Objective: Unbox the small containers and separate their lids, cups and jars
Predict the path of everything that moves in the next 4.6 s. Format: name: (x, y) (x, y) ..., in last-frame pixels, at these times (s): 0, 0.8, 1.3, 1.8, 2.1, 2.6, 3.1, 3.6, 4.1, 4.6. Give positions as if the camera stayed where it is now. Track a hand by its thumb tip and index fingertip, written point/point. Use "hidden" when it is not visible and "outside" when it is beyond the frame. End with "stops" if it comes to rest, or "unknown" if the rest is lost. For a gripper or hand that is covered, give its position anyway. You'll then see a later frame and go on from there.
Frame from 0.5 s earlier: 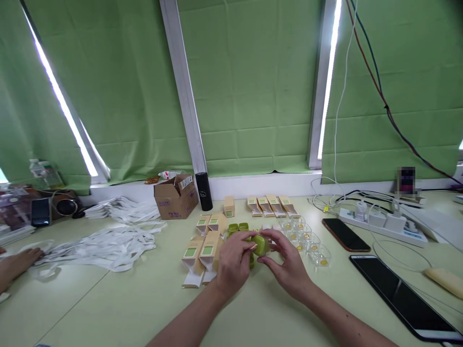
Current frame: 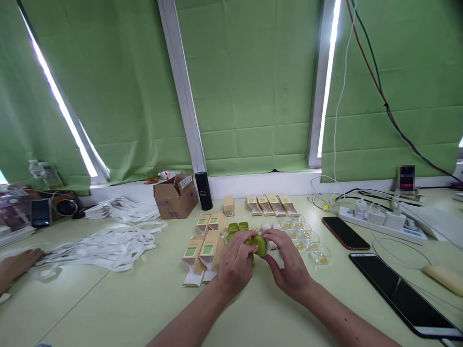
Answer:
green plastic lid with loop: (259, 245) (237, 226) (240, 228) (241, 228) (241, 227) (242, 229) (243, 229) (243, 233) (251, 243) (256, 238)
clear plastic cup: hidden (268, 237) (299, 233) (311, 255) (310, 257) (310, 258) (310, 259) stops
small pale pink jar: hidden (243, 228) (247, 230) (247, 229) (247, 228) (249, 230) (250, 231) (251, 233) (258, 242) (263, 240)
left hand: (249, 248)/(257, 253) (234, 224)/(231, 229) (237, 225)/(235, 231) (238, 226)/(235, 232) (238, 226)/(236, 232) (239, 226)/(237, 232) (241, 227)/(238, 233) (245, 233)/(240, 236) (250, 234)/(247, 242) (253, 236)/(250, 230)
right hand: (269, 254)/(264, 237) (274, 239)/(271, 231) (297, 228)/(295, 230) (311, 250)/(306, 254) (312, 254)/(308, 259) (314, 256)/(307, 255) (314, 253)/(307, 255) (273, 242)/(260, 224) (260, 249)/(255, 233) (260, 245)/(261, 233)

